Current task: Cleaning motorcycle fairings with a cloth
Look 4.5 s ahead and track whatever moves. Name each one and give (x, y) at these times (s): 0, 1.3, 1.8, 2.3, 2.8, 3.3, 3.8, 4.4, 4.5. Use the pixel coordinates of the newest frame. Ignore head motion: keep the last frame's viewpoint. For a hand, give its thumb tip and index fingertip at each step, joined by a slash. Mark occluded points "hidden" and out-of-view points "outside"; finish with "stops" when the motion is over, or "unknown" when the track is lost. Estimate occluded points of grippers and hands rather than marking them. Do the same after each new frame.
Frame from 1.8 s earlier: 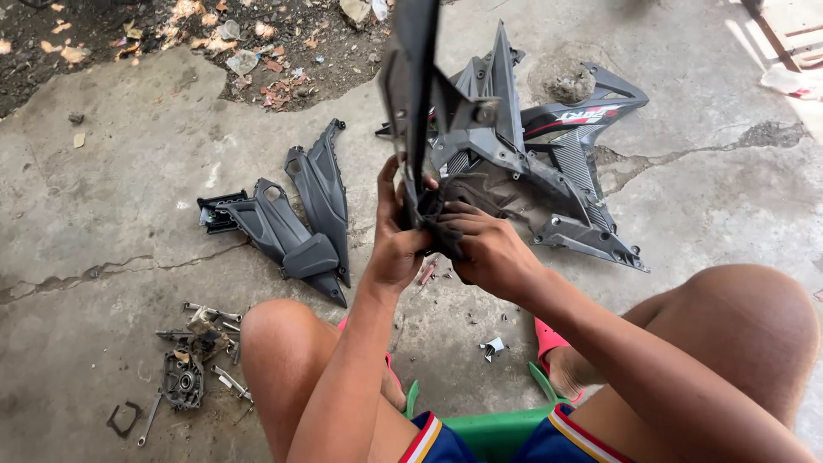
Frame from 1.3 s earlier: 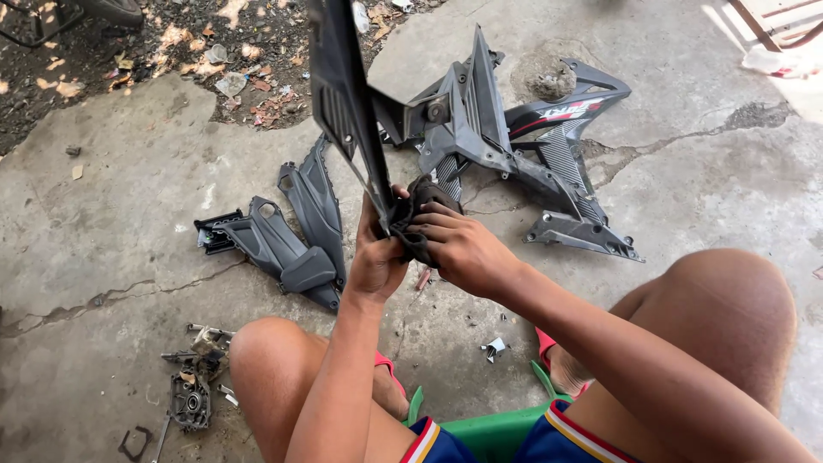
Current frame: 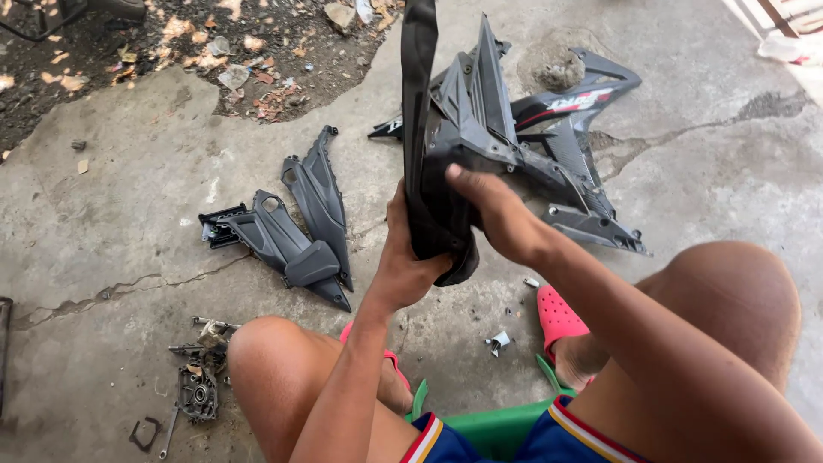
long dark gray motorcycle fairing: (419, 135) (397, 127) (431, 129) (454, 125) (418, 129) (407, 137) (400, 187) (375, 152) (366, 138)
black cleaning cloth: (450, 212) (433, 221) (480, 212) (475, 201) (441, 222) (447, 235) (478, 277) (402, 244) (398, 246)
left hand: (443, 258)/(403, 178) (448, 253)/(390, 171) (425, 290)/(411, 189) (444, 282)/(426, 186) (449, 249)/(404, 170) (412, 225)/(401, 156) (396, 195)/(394, 203) (380, 187)/(376, 192) (377, 178)/(370, 184)
right hand: (442, 168)/(419, 193) (434, 223)/(441, 261) (502, 131)/(489, 156) (469, 179)/(478, 174) (438, 215)/(432, 224) (422, 258)/(449, 261) (437, 235)/(451, 259) (408, 286)/(393, 252) (406, 289)/(389, 261)

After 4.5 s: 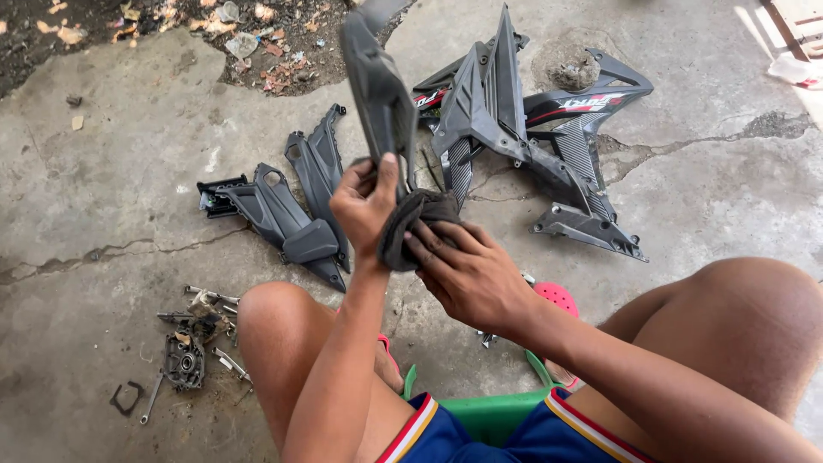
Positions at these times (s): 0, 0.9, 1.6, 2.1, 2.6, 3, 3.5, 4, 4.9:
long dark gray motorcycle fairing: (388, 116) (420, 137) (436, 138) (462, 130) (465, 136) (442, 129) (433, 119) (425, 109) (407, 120)
black cleaning cloth: (414, 225) (457, 223) (464, 180) (478, 139) (463, 147) (474, 164) (444, 161) (439, 169) (432, 205)
left hand: (396, 157)/(387, 163) (393, 166)/(405, 174) (441, 200)/(432, 197) (466, 233)/(446, 177) (448, 213)/(454, 194) (419, 199)/(426, 192) (415, 183)/(428, 181) (409, 188)/(419, 165) (391, 179)/(396, 155)
right hand: (418, 269)/(404, 239) (473, 181)/(467, 182) (458, 188)/(460, 159) (465, 177)/(467, 131) (453, 190)/(453, 145) (443, 230)/(437, 184) (445, 202)/(443, 156) (437, 223)/(443, 165) (428, 240)/(421, 222)

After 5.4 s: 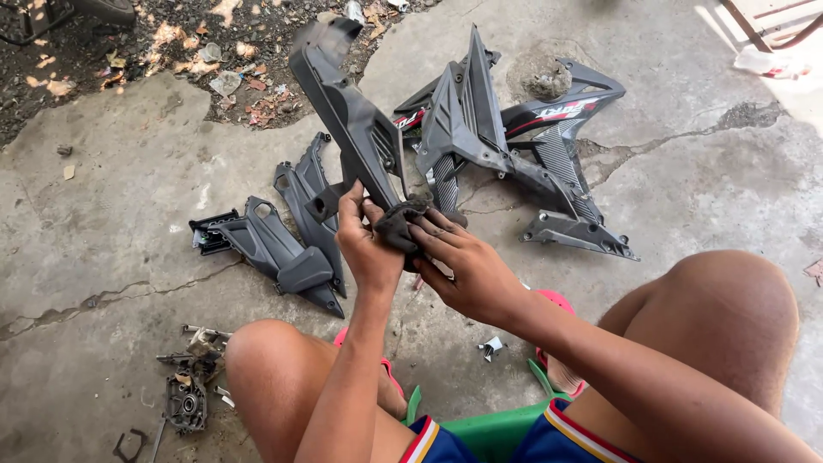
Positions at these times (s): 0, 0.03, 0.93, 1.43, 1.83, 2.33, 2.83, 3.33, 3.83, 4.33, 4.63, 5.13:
long dark gray motorcycle fairing: (366, 144) (366, 143) (371, 148) (385, 152) (399, 145) (388, 158) (421, 133) (392, 146) (378, 174) (428, 157) (421, 154) (475, 116)
black cleaning cloth: (405, 225) (406, 224) (406, 227) (425, 232) (428, 229) (432, 228) (413, 237) (420, 210) (421, 215) (479, 241) (459, 250) (480, 190)
left hand: (362, 205)/(361, 182) (362, 206)/(360, 183) (371, 208)/(369, 185) (383, 204)/(378, 181) (425, 223)/(395, 172) (422, 227)/(411, 181) (372, 198)/(435, 201) (373, 194)/(440, 184) (372, 200)/(425, 195) (433, 225)/(435, 196) (401, 205)/(437, 196) (488, 260)/(475, 221)
right hand: (416, 261)/(405, 229) (416, 261)/(405, 229) (417, 265)/(407, 229) (422, 273)/(417, 235) (409, 256)/(429, 222) (427, 241)/(433, 225) (426, 256)/(420, 215) (409, 264)/(408, 225) (419, 270)/(406, 275) (475, 194)/(468, 183) (448, 245)/(440, 227) (467, 190)/(466, 148)

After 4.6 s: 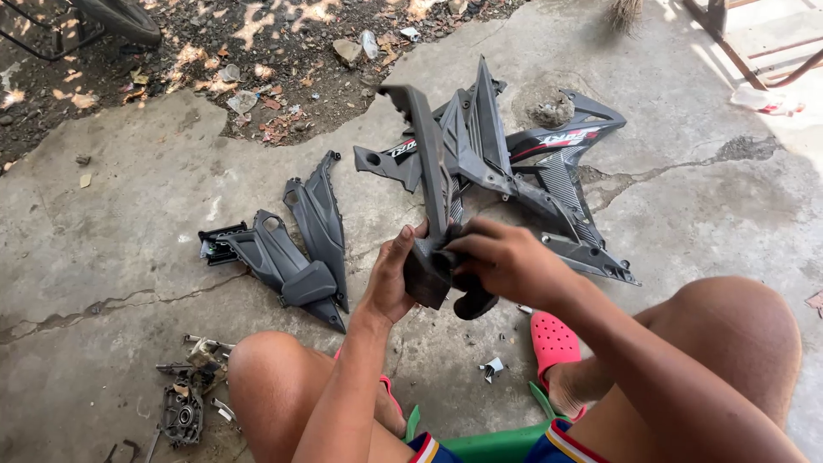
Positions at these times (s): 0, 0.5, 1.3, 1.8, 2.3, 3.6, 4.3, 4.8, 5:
long dark gray motorcycle fairing: (432, 180) (484, 147) (408, 251) (425, 253) (401, 243) (387, 222) (435, 230) (427, 231) (426, 236)
black cleaning cloth: (465, 273) (488, 216) (428, 296) (476, 279) (457, 279) (440, 286) (484, 254) (461, 266) (463, 270)
left hand: (411, 228)/(446, 220) (493, 284)/(481, 245) (409, 228)/(412, 207) (399, 230)/(431, 206) (370, 217)/(393, 190) (402, 223)/(374, 177) (430, 240)/(439, 220) (418, 226)/(425, 221) (414, 227)/(424, 227)
right hand: (455, 267)/(448, 250) (475, 215)/(475, 176) (437, 349)/(392, 298) (446, 239)/(448, 223) (452, 261)/(436, 242) (454, 286)/(447, 259) (495, 235)/(490, 239) (476, 262)/(471, 255) (475, 266)/(459, 248)

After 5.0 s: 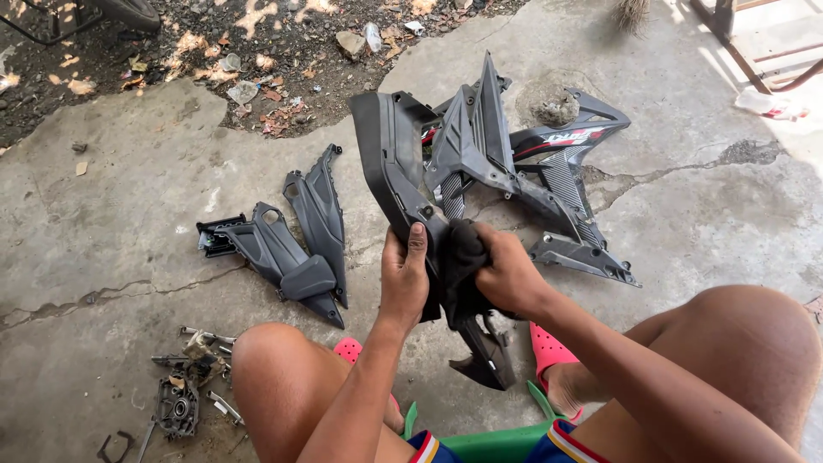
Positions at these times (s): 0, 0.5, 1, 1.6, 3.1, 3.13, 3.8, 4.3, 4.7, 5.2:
long dark gray motorcycle fairing: (427, 231) (425, 235) (427, 227) (425, 227) (427, 236) (424, 240) (426, 250) (428, 236) (425, 243) (442, 234)
black cleaning cloth: (463, 266) (457, 272) (455, 276) (457, 278) (496, 269) (498, 273) (475, 266) (469, 271) (466, 276) (458, 270)
left hand: (416, 222)/(425, 222) (413, 218)/(426, 212) (411, 216)/(422, 202) (405, 218)/(419, 203) (402, 216)/(430, 222) (404, 219)/(430, 225) (427, 235)/(437, 232) (406, 223)/(405, 200) (406, 216)/(400, 202) (414, 234)/(430, 228)
right hand: (475, 263)/(460, 244) (468, 268)/(462, 258) (455, 273)/(454, 274) (447, 281)/(441, 274) (472, 268)/(466, 262) (472, 271)/(466, 265) (456, 265)/(444, 260) (483, 270)/(470, 262) (482, 273)/(470, 263) (471, 270)/(456, 250)

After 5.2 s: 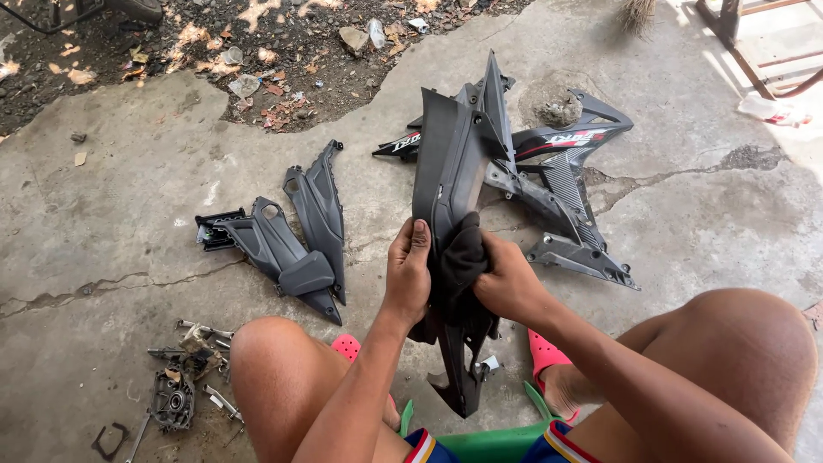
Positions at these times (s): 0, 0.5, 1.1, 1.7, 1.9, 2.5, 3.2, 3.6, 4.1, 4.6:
long dark gray motorcycle fairing: (444, 231) (443, 232) (438, 232) (438, 236) (438, 236) (451, 228) (474, 235) (459, 212) (489, 252) (448, 238)
black cleaning cloth: (459, 268) (461, 268) (457, 264) (455, 261) (455, 261) (477, 240) (502, 221) (544, 195) (521, 216) (560, 190)
left hand: (415, 231)/(431, 225) (417, 231)/(436, 227) (413, 231)/(431, 231) (410, 233)/(429, 232) (410, 233)/(428, 231) (427, 222)/(446, 206) (450, 236)/(454, 218) (459, 238)/(451, 225) (489, 276)/(476, 246) (409, 221)/(486, 226)
right hand: (472, 268)/(458, 247) (475, 277)/(451, 251) (474, 278)/(450, 249) (467, 273)/(453, 247) (465, 273)/(458, 251) (480, 234)/(472, 222) (523, 219)/(510, 215) (558, 173)/(567, 140) (545, 198)/(533, 207) (606, 149)/(597, 132)

